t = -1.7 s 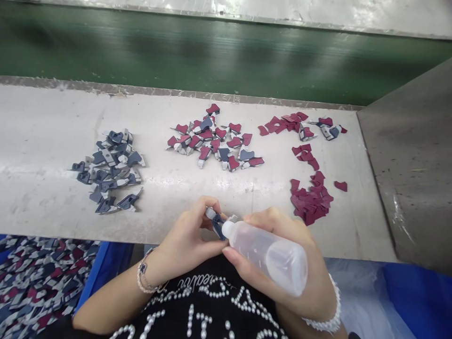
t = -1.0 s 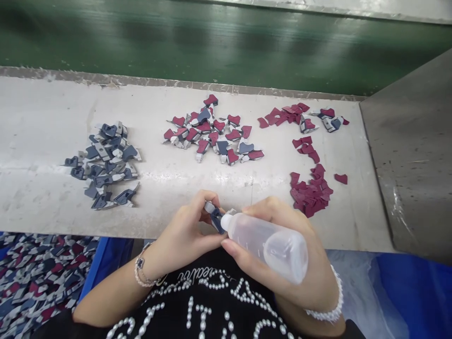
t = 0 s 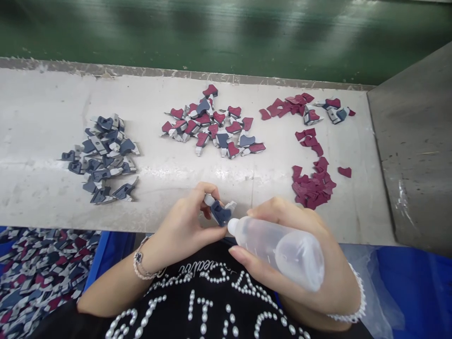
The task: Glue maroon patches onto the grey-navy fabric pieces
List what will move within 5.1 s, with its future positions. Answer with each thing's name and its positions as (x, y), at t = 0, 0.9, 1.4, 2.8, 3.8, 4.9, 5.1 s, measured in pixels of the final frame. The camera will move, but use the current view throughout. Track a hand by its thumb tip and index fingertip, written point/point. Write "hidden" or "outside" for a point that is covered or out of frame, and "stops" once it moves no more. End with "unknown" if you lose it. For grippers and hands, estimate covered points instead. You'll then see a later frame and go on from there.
translucent glue bottle: (278, 251) (288, 247) (289, 241) (273, 201) (242, 168) stops
grey-navy fabric piece: (220, 210) (219, 209) (220, 210) (200, 199) (209, 206) (228, 207) (228, 207)
maroon patch: hidden hidden hidden hidden (292, 166) (232, 214) (230, 210)
left hand: (223, 227)/(220, 202) (228, 221)/(218, 202) (230, 223)/(220, 203) (217, 210)/(201, 195) (222, 217)/(211, 205) (234, 216)/(228, 205) (233, 215)/(230, 203)
right hand: (234, 247)/(258, 239) (241, 241)/(256, 233) (244, 232)/(262, 226) (275, 220)/(272, 181) (287, 162)/(288, 159) (236, 211)/(242, 211) (237, 208)/(243, 209)

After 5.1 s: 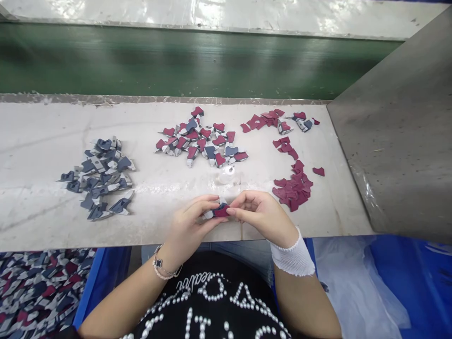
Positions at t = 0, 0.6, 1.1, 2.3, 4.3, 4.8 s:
grey-navy fabric piece: (218, 210) (220, 217) (223, 221) (232, 231) (219, 219) (214, 225)
maroon patch: (220, 213) (221, 220) (223, 225) hidden hidden hidden
left hand: (223, 218)/(220, 207) (222, 228)/(220, 217) (221, 234)/(222, 224) (221, 245)/(228, 241) (232, 230)/(228, 228) unknown
right hand: (225, 210)/(231, 211) (225, 220)/(222, 213) (228, 228)/(226, 221) (229, 238)/(232, 245) (228, 230)/(215, 219) unknown

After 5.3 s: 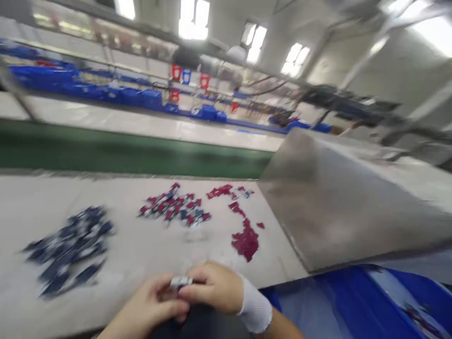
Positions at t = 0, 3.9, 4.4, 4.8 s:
translucent glue bottle: (194, 235) (218, 252) (207, 259) (206, 259)
grey-navy fabric piece: (181, 282) (172, 239) stops
grey-navy fabric piece: (87, 275) hidden (183, 289) (183, 291)
right hand: (175, 302)/(179, 314) (213, 275)/(209, 252) (190, 276)/(198, 263) (189, 273)/(198, 262)

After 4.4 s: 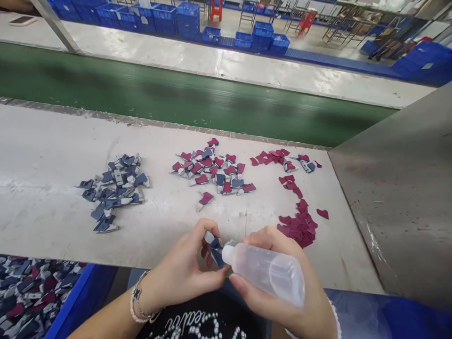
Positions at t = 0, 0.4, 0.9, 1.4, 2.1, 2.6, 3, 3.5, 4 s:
translucent glue bottle: (266, 270) (265, 273) (265, 277) (264, 274) (267, 283) (268, 283) (275, 277) (273, 274) (282, 279)
left hand: (227, 269)/(220, 244) (228, 267)/(222, 242) (225, 266)/(220, 239) (224, 270)/(220, 241) (218, 270)/(216, 239) (218, 269)/(217, 240) (222, 260)/(216, 240) (221, 258)/(216, 238) (224, 261)/(219, 240)
right hand: (233, 275)/(246, 260) (232, 272)/(246, 262) (229, 269)/(241, 267) (227, 276)/(245, 271) (230, 285)/(247, 276) (229, 285)/(245, 274) (236, 275)/(249, 270) (239, 270)/(248, 261) (240, 277)/(254, 267)

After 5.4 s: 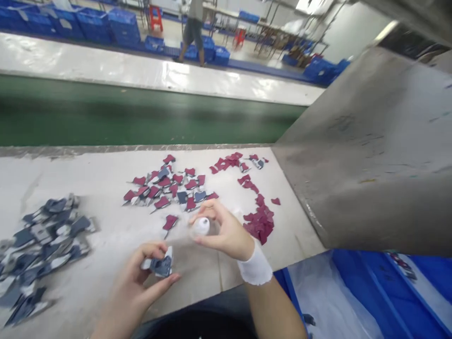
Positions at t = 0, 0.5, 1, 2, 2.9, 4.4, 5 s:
translucent glue bottle: (203, 227) (192, 229) stops
grey-navy fabric piece: (160, 265) hidden hidden (185, 264) (185, 276) (189, 280) (195, 289)
maroon patch: hidden (256, 218) (238, 225) (189, 265) (190, 277) (190, 285) (196, 293)
right hand: (192, 240)/(199, 217) (241, 215)/(242, 207) (236, 225)/(239, 229) (196, 261)/(201, 263) (191, 258)/(193, 265) (195, 274)/(196, 279) (202, 294)/(196, 278)

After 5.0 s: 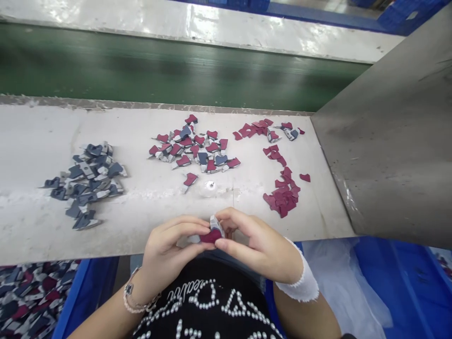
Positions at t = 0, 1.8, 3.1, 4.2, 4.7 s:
translucent glue bottle: (210, 186) (210, 186) (210, 186) (253, 212) (250, 231)
grey-navy fabric piece: (210, 234) (200, 255) (179, 157) hidden hidden
maroon patch: (210, 236) hidden (180, 156) hidden hidden
grey-navy fabric piece: hidden hidden hidden (157, 191) (164, 182)
left hand: (210, 241)/(209, 232) (246, 268)/(237, 240) (183, 162)/(174, 144) (158, 195)/(155, 178) (152, 174)/(162, 169)
right hand: (216, 238)/(212, 225) (193, 281)/(198, 265) (221, 198)/(238, 201) (257, 227)/(236, 204) (258, 228)/(244, 212)

